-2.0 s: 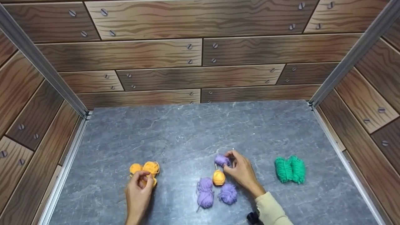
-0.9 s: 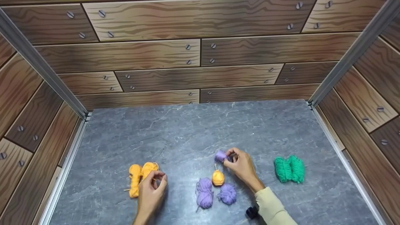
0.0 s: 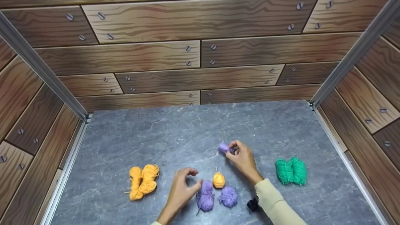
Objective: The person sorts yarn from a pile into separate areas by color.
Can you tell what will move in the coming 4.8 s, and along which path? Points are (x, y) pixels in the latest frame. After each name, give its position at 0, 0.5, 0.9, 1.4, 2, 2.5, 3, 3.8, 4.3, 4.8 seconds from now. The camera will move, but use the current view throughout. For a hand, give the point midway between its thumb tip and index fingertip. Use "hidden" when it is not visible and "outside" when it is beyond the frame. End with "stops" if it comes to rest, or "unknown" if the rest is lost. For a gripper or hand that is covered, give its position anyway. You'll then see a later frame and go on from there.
small purple yarn bundle: (225, 149) (223, 143) stops
small orange yarn ball: (219, 181) (219, 181) (219, 181) (219, 180) (220, 180) (218, 180) (214, 174) (205, 167) (199, 166) (187, 167)
left hand: (206, 177) (215, 180) (221, 180) (224, 180) (225, 181) (224, 182) (220, 176) (211, 169) (204, 169) (191, 169)
right hand: (233, 152) (231, 146) (231, 145) (231, 145) (230, 146) (233, 145) (236, 148) (236, 156) (232, 163) (225, 170)

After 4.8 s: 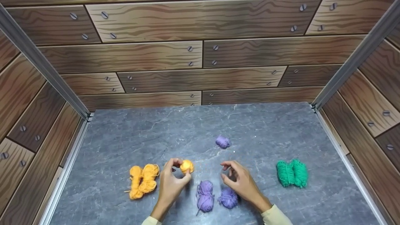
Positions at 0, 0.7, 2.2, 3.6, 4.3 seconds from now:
small orange yarn ball: (187, 167) (163, 169) (138, 180) stops
large purple yarn skein: (205, 196) (205, 196) (203, 199) (204, 189) (208, 171)
left hand: (192, 169) (170, 172) (144, 181) (144, 179) (138, 176)
right hand: (226, 171) (217, 180) (212, 192) (214, 184) (219, 169)

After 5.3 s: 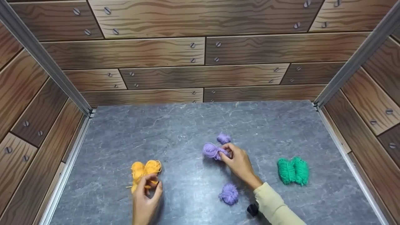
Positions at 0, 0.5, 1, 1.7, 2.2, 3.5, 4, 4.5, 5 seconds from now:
large purple yarn skein: (216, 152) (218, 146) (220, 144) (220, 143) (219, 145) (218, 149) stops
fluffy round purple yarn ball: (229, 194) (229, 194) (229, 194) (229, 194) (229, 194) (209, 183) (206, 172) (209, 158) (212, 149)
left hand: (167, 181) (192, 189) (217, 192) (233, 193) (236, 194) (215, 184) (211, 173) (215, 159) (219, 149)
right hand: (226, 154) (228, 149) (230, 147) (229, 148) (231, 148) (237, 157) (241, 168) (248, 180) (249, 186)

